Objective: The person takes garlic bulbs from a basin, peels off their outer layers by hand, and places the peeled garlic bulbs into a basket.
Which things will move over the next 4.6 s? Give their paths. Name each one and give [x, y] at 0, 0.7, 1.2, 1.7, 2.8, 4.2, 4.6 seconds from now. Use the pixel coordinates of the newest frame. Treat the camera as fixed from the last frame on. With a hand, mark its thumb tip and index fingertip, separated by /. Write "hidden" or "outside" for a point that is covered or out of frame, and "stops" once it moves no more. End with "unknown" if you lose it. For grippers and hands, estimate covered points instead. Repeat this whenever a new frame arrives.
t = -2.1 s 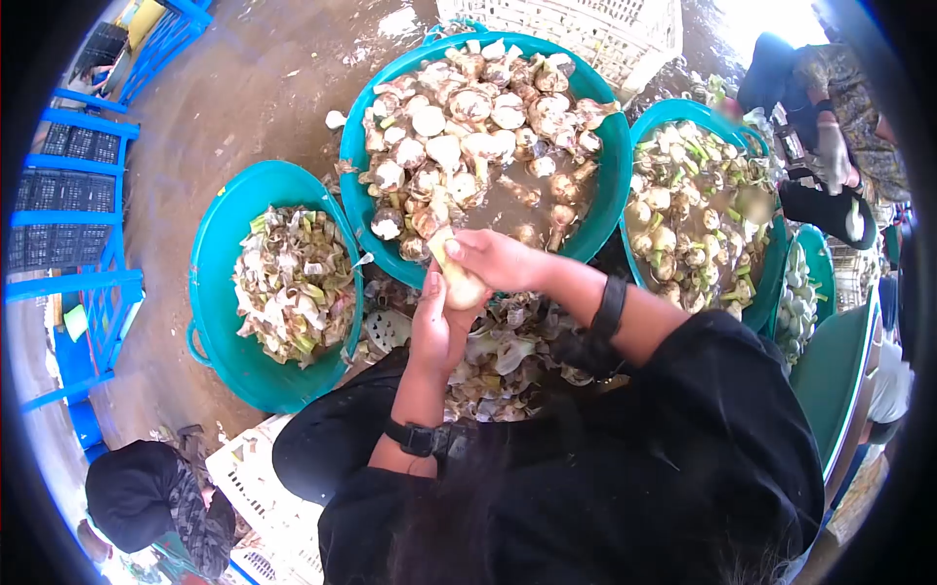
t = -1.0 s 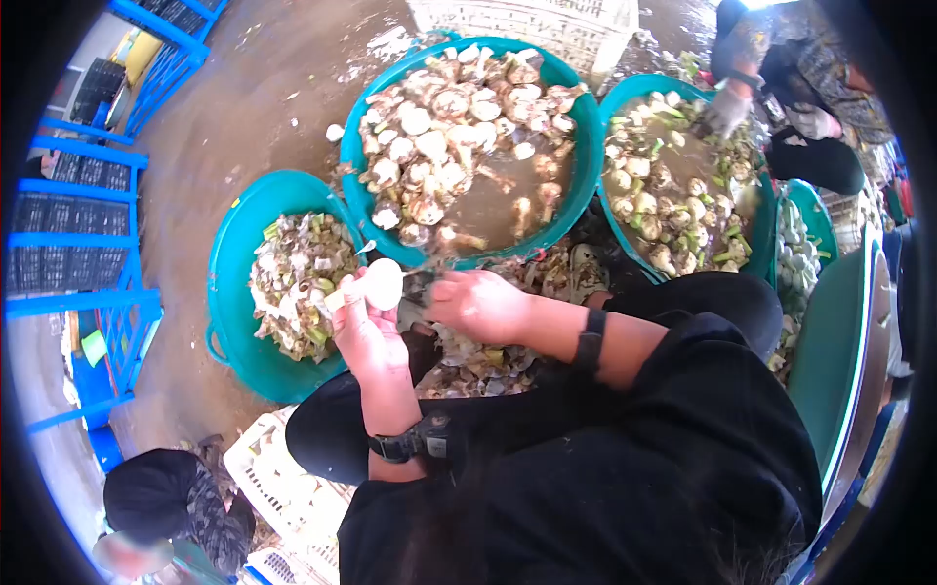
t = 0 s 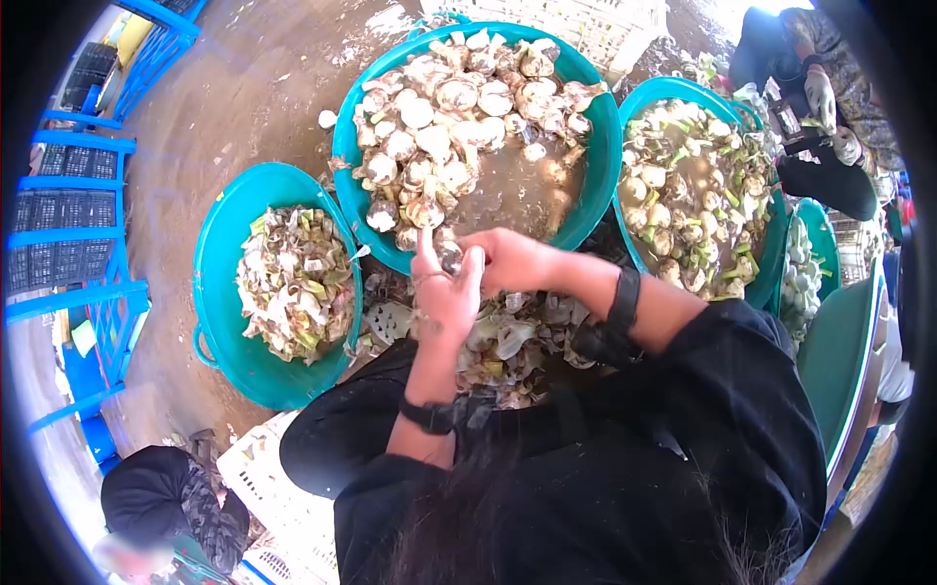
garlic bulb: [448, 254] [449, 326] [437, 288] [419, 308] hidden hidden hidden
garlic bulb: hidden [561, 233] [561, 233] [561, 233] [452, 302] [237, 511] hidden
garlic bulb: hidden [572, 189] [572, 189] [572, 189] [572, 189] [550, 182] [493, 228]
left hand: [464, 251]/[412, 227] [436, 280]/[450, 274] [425, 299]/[414, 282] [391, 300]/[412, 299] [438, 274]/[443, 268] [239, 487]/[234, 490] [364, 332]/[351, 314]
right hand: [470, 263]/[467, 256] [462, 308]/[467, 300] [498, 297]/[476, 294] [525, 307]/[517, 284] [473, 317]/[486, 313] [563, 185]/[558, 180] [513, 219]/[516, 223]

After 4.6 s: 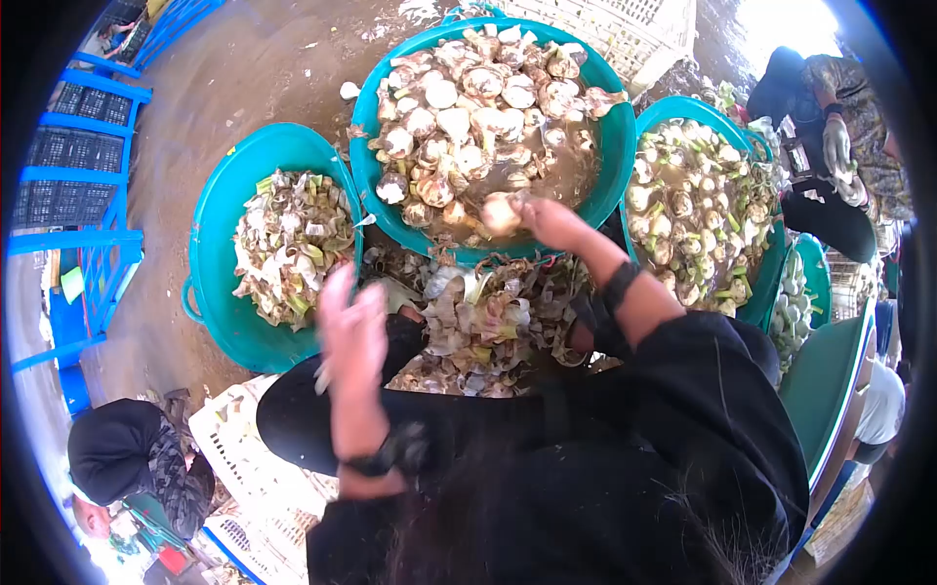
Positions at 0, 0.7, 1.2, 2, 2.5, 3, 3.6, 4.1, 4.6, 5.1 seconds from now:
garlic bulb: [501, 214] [464, 273] [462, 293] [385, 282] [274, 380] hidden hidden hidden hidden hidden
garlic bulb: hidden hidden hidden hidden hidden [497, 189] [456, 285] [475, 268] [418, 269] [414, 282]
left hand: [365, 290]/[353, 272] [456, 250]/[464, 247] [470, 301]/[470, 252] [351, 270]/[383, 261] [250, 378]/[248, 363] [416, 255]/[418, 243] [441, 249]/[453, 256] [468, 289]/[473, 267] [386, 262]/[401, 265] [402, 271]/[422, 270]
right hand: [523, 206]/[524, 212] [489, 292]/[501, 295] [486, 286]/[487, 297] [569, 268]/[553, 253] [503, 245]/[495, 239] [483, 196]/[486, 167] [482, 279]/[481, 292] [492, 259]/[481, 260] [530, 320]/[524, 316] [485, 294]/[481, 268]

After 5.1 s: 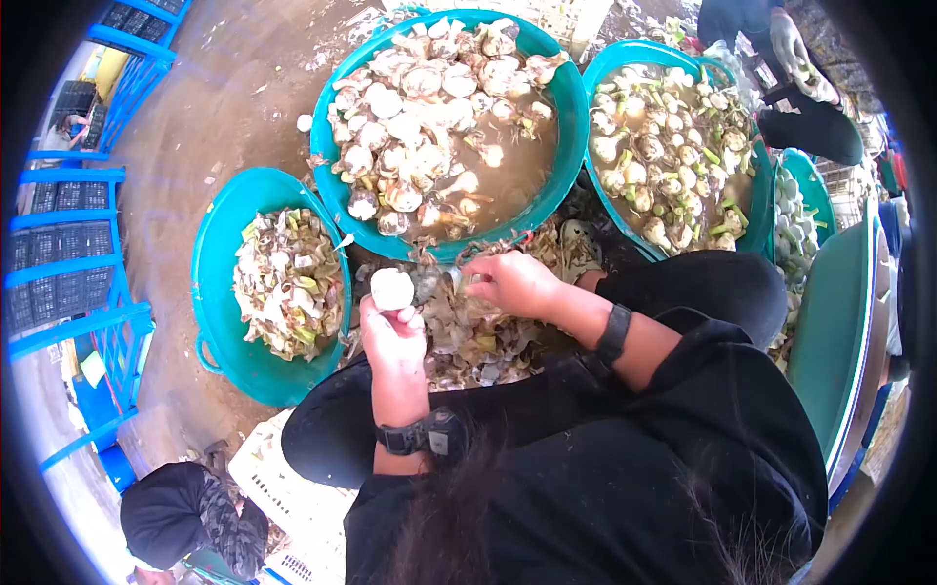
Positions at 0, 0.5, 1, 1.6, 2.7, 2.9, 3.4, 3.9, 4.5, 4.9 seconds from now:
garlic bulb: hidden hidden [419, 239] [442, 277] hidden hidden hidden hidden hidden hidden
garlic bulb: hidden hidden hidden hidden hidden [491, 125] [432, 240] [442, 277] [366, 283] hidden
left hand: [377, 281]/[396, 275] [393, 255]/[402, 258] [414, 224]/[425, 235] [432, 259]/[432, 239] [384, 258]/[397, 255] [390, 255]/[400, 255] [420, 212]/[429, 218] [449, 271]/[443, 242] [351, 286]/[373, 272] [244, 475]/[242, 472]
right hand: [461, 284]/[453, 260] [475, 130]/[475, 121] [457, 242]/[447, 233] [457, 266]/[462, 276] [496, 96]/[449, 115] [482, 138]/[495, 137] [453, 256]/[461, 255] [455, 250]/[458, 254] [599, 168]/[572, 168] [514, 119]/[541, 121]

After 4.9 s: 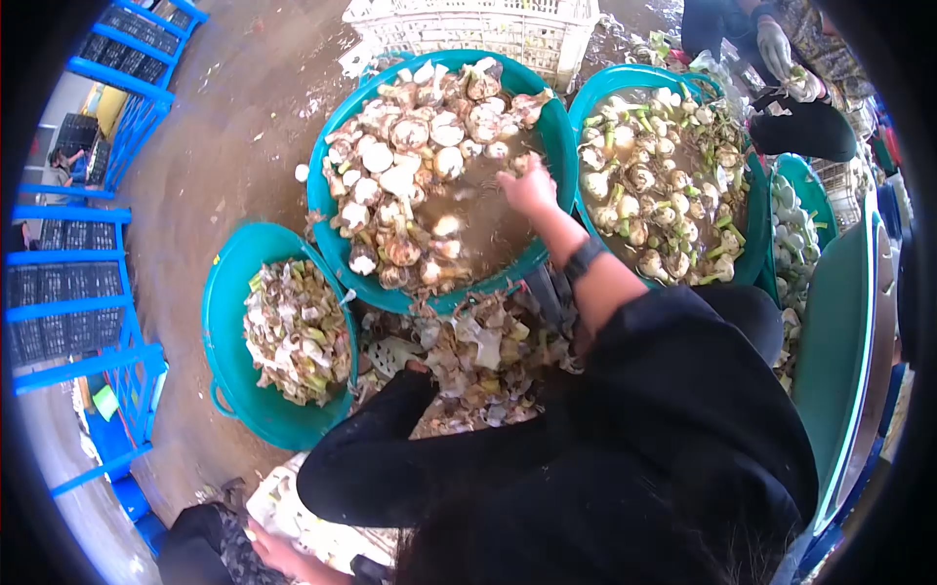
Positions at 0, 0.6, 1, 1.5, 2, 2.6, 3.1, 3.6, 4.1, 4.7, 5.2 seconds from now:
garlic bulb: [523, 165] [427, 292] [437, 321] [430, 326] [332, 362] hidden hidden hidden hidden hidden hidden
garlic bulb: hidden hidden hidden hidden hidden [456, 221] [454, 342] [449, 346] [457, 354] [398, 323] [285, 492]
left hand: [264, 517]/[262, 514] [413, 269]/[421, 271] [406, 311]/[423, 287] [429, 337]/[426, 320] [324, 363]/[338, 342] [328, 367]/[329, 362] [453, 319]/[457, 310] [442, 324]/[447, 318] [454, 331]/[457, 321] [385, 325]/[399, 310] [272, 483]/[263, 481]
right hand: [501, 169]/[529, 166] [452, 319]/[456, 317] [449, 310]/[446, 332] [460, 298]/[442, 293] [496, 302]/[488, 294] [456, 235]/[460, 232] [484, 352]/[492, 350] [482, 354]/[489, 354] [476, 340]/[472, 334] [523, 331]/[505, 333] [459, 243]/[464, 233]

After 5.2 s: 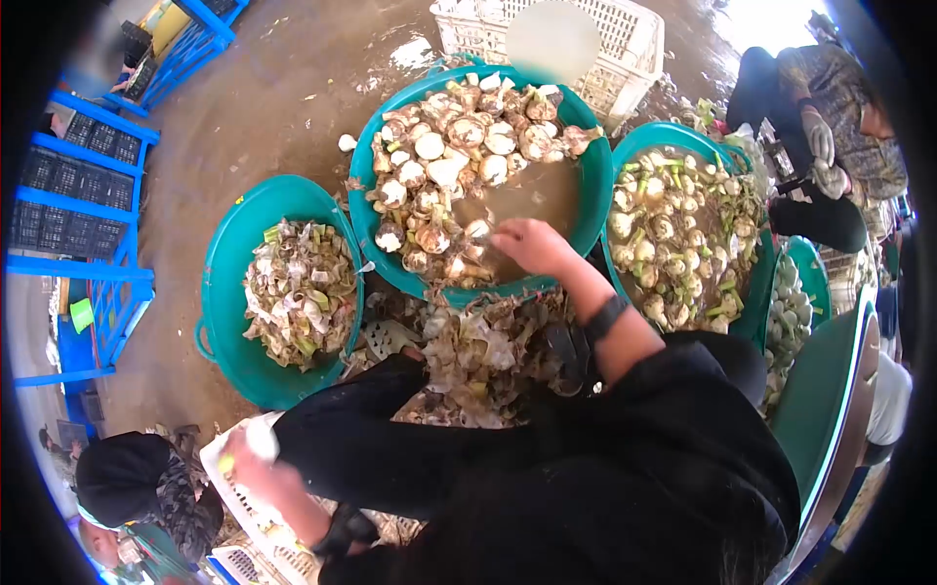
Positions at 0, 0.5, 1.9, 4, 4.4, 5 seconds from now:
garlic bulb: hidden [477, 234] [478, 324] [246, 463] hidden hidden
garlic bulb: hidden hidden hidden hidden [475, 251] [507, 300]
left hand: [247, 428]/[237, 424] [379, 304]/[344, 291] [467, 345]/[476, 328] [235, 458]/[231, 451] [399, 288]/[394, 284] [516, 286]/[516, 286]
right hand: [496, 239]/[500, 233] [474, 263]/[461, 243] [481, 312]/[478, 319] [479, 219]/[485, 220] [487, 265]/[483, 260] [520, 311]/[517, 321]

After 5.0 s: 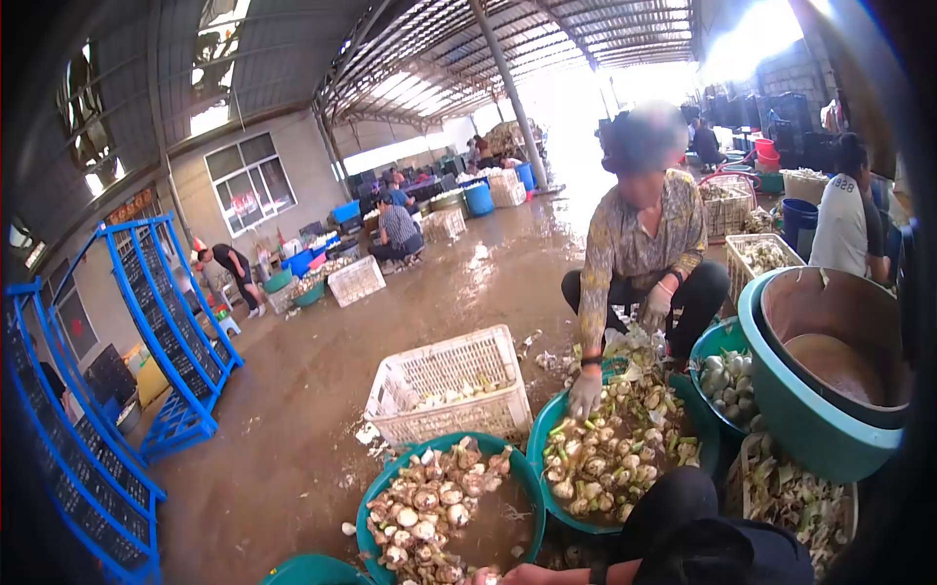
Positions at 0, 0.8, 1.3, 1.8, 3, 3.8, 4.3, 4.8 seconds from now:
garlic bulb: [490, 578] outside outside hidden hidden hidden hidden hidden
left hand: [488, 567]/[492, 568] outside outside outside outside outside outside outside
right hand: [504, 579]/outside [486, 581]/outside outside/[478, 578] [466, 560]/[462, 555] outside [334, 309]/[338, 297] outside outside

